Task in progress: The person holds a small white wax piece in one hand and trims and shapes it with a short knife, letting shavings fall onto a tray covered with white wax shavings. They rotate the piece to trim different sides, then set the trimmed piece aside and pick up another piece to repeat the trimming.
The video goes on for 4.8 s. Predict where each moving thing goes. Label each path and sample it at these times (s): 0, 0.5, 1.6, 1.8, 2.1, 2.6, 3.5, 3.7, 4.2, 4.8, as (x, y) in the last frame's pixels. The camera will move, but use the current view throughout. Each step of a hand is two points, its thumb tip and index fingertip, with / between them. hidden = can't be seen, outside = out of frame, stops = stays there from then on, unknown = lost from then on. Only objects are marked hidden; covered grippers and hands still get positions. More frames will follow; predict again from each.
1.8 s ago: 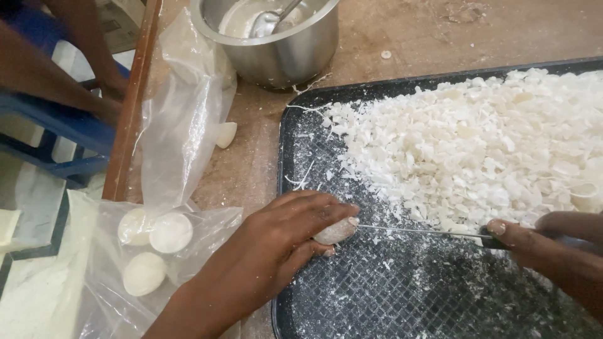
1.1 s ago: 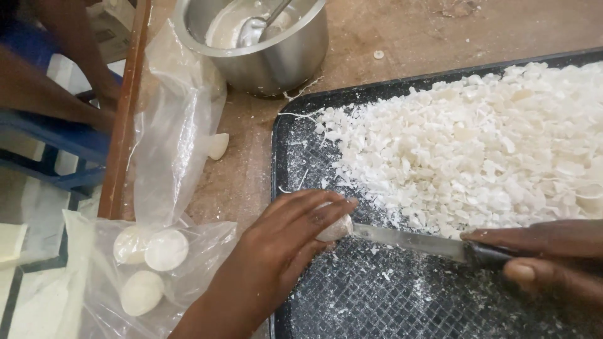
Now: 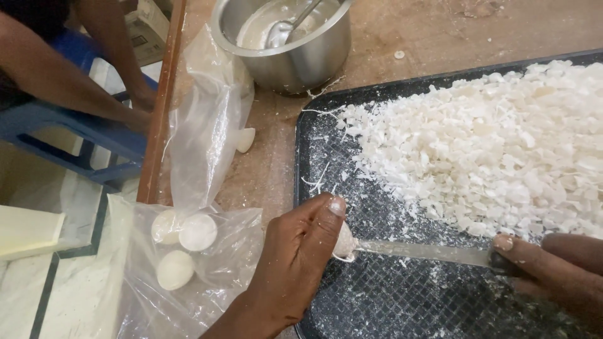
small white wax piece: (343, 240) (334, 239) (333, 229) (333, 229) (344, 218) (350, 243) (344, 240) (351, 239) (358, 187) (362, 197)
knife with black and blue handle: (476, 256) (456, 292) (442, 271) (440, 284) (448, 252) (460, 259) (439, 278) (451, 245) (452, 178) (455, 193)
left hand: (335, 202)/(333, 243) (305, 208)/(346, 237) (296, 193)/(347, 230) (293, 201)/(351, 226) (325, 190)/(349, 222) (330, 194)/(354, 237) (315, 196)/(353, 237) (335, 190)/(357, 235) (349, 125)/(365, 195) (345, 152)/(366, 201)
right hand: (502, 265)/(519, 239) (506, 292)/(486, 277) (487, 287)/(469, 267) (486, 283)/(474, 286) (487, 267)/(476, 257) (487, 287)/(473, 240) (482, 289)/(472, 301) (487, 262)/(469, 237) (504, 206)/(481, 158) (488, 231)/(469, 181)

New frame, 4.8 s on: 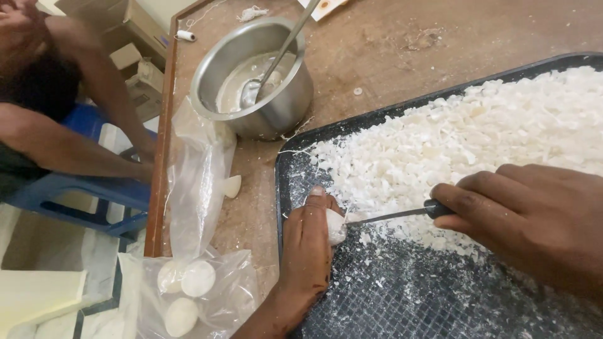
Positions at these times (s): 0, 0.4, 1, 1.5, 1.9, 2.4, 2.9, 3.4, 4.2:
small white wax piece: (334, 227) (332, 229) (321, 224) (327, 220) (332, 225) (334, 227) (326, 227) (312, 210) (304, 206)
knife with black and blue handle: (420, 211) (417, 241) (407, 253) (414, 214) (417, 227) (413, 246) (412, 256) (414, 217) (416, 200)
left hand: (312, 190)/(340, 230) (307, 194)/(338, 232) (296, 195)/(331, 215) (297, 173)/(332, 223) (306, 189)/(340, 219) (315, 190)/(346, 225) (301, 192)/(341, 222) (278, 178)/(321, 198) (306, 182)/(321, 189)
right hand: (453, 243)/(431, 198) (440, 254)/(432, 231) (432, 252)/(442, 279) (452, 242)/(429, 199) (442, 248)/(433, 213) (437, 248)/(443, 265) (437, 247)/(446, 284) (441, 232)/(434, 218) (446, 207)/(438, 204)

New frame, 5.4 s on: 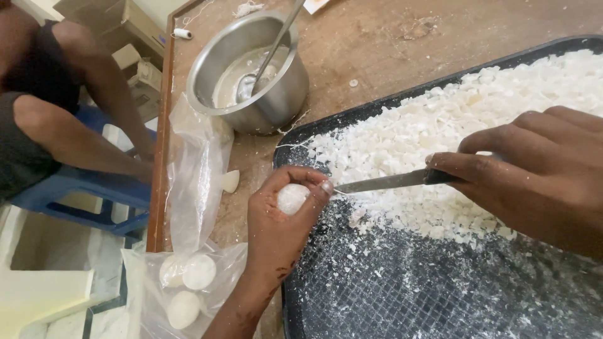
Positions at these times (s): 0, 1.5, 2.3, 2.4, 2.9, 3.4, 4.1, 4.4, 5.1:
small white wax piece: (294, 199) (311, 184) (306, 170) (307, 172) (314, 182) (318, 186) (325, 186) (332, 197) (342, 207)
knife with black and blue handle: (415, 178) (420, 185) (422, 167) (423, 163) (434, 168) (435, 176) (430, 185) (427, 191) (421, 220)
left hand: (326, 184)/(323, 182) (305, 171)/(317, 163) (296, 171)/(305, 150) (293, 170)/(306, 151) (329, 204)/(311, 158) (332, 202)/(322, 161) (323, 186)/(332, 176) (344, 213)/(342, 183) (352, 221)/(353, 190)
right hand: (454, 200)/(437, 164) (448, 198)/(431, 171) (458, 200)/(426, 166) (459, 195)/(431, 161) (456, 193)/(434, 159) (455, 197)/(436, 161) (463, 209)/(436, 175) (472, 226)/(428, 183) (445, 227)/(436, 234)

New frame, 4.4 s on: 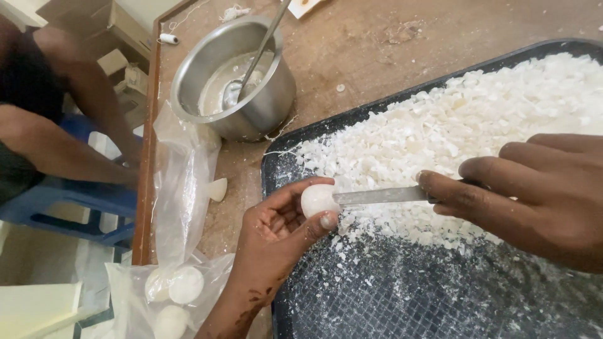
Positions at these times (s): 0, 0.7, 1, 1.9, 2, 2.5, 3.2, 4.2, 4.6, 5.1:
small white wax piece: (319, 202) (330, 212) (331, 230) (331, 232) (328, 228) (334, 234) (335, 230) (341, 228) (343, 233) (350, 209)
knife with black and blue handle: (415, 193) (410, 222) (402, 220) (407, 253) (406, 254) (411, 224) (408, 238) (414, 223) (412, 257) (418, 204)
left hand: (331, 218)/(329, 187) (339, 226)/(341, 194) (333, 202)/(337, 230) (333, 209)/(343, 238) (331, 214)/(343, 234) (314, 198)/(340, 227) (340, 212)/(351, 235) (342, 206)/(352, 235) (353, 222)/(354, 243) (354, 222)/(356, 201)
right hand: (459, 228)/(415, 185) (433, 229)/(426, 235) (451, 247)/(418, 208) (434, 247)/(436, 271) (434, 242)/(438, 281) (446, 248)/(434, 212) (430, 240)/(432, 253) (445, 252)/(424, 206) (429, 244)/(452, 283) (442, 233)/(434, 192)

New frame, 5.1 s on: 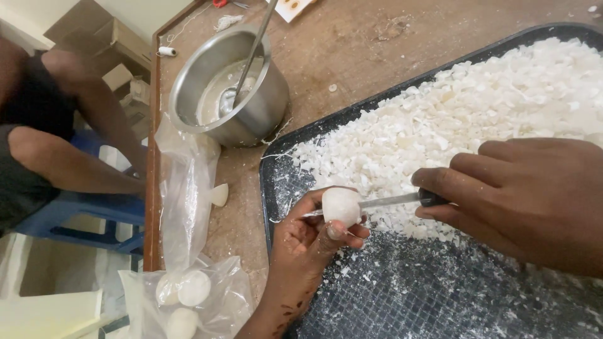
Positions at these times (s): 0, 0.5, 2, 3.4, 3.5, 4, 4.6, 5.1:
small white wax piece: (341, 206) (347, 213) (345, 214) (361, 213) (359, 211) (353, 210) (360, 206) (363, 207)
knife with black and blue handle: (411, 197) (411, 217) (406, 217) (430, 222) (427, 225) (414, 234) (416, 216) (412, 227)
left hand: (344, 219)/(349, 197) (341, 211)/(356, 202) (344, 216)/(356, 195) (363, 222)/(368, 198) (359, 220)/(364, 198) (351, 229)/(355, 182) (363, 221)/(372, 189) (362, 232)/(363, 175)
right hand: (435, 225)/(428, 184) (432, 223)/(438, 229) (421, 228)/(440, 242) (442, 224)/(446, 227) (437, 228)/(449, 243) (428, 222)/(455, 277) (433, 233)/(456, 235) (427, 226)/(452, 269)

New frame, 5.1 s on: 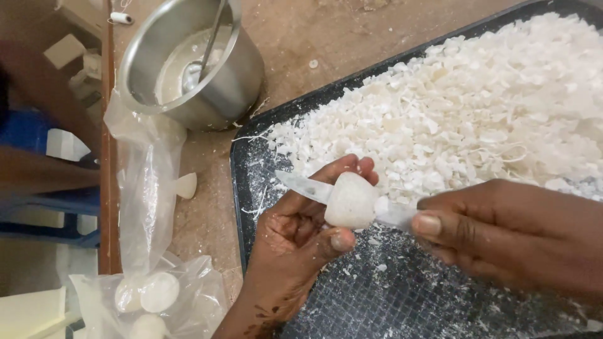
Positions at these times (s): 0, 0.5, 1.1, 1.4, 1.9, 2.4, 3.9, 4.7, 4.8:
small white wax piece: (351, 201) (358, 212) (354, 222) (356, 236) (364, 215) (304, 185) (308, 195) (319, 202) (321, 209)
knife with black and blue handle: (405, 218) (410, 217) (404, 240) (407, 255) (414, 208) (431, 167) (439, 184) (458, 164) (457, 166)
left hand: (351, 233)/(351, 163) (370, 222)/(373, 195) (365, 255)/(365, 193) (369, 275)/(366, 216) (369, 240)/(361, 185) (284, 187)/(308, 165) (286, 191)/(317, 173) (291, 186)/(334, 187) (287, 188)/(339, 195)
right hand: (422, 217)/(448, 262) (429, 235)/(454, 234) (417, 226)/(465, 281) (412, 239)/(468, 298) (424, 229)/(443, 229) (459, 212)/(446, 163) (465, 208)/(452, 175) (467, 200)/(468, 150) (468, 200)/(466, 151)

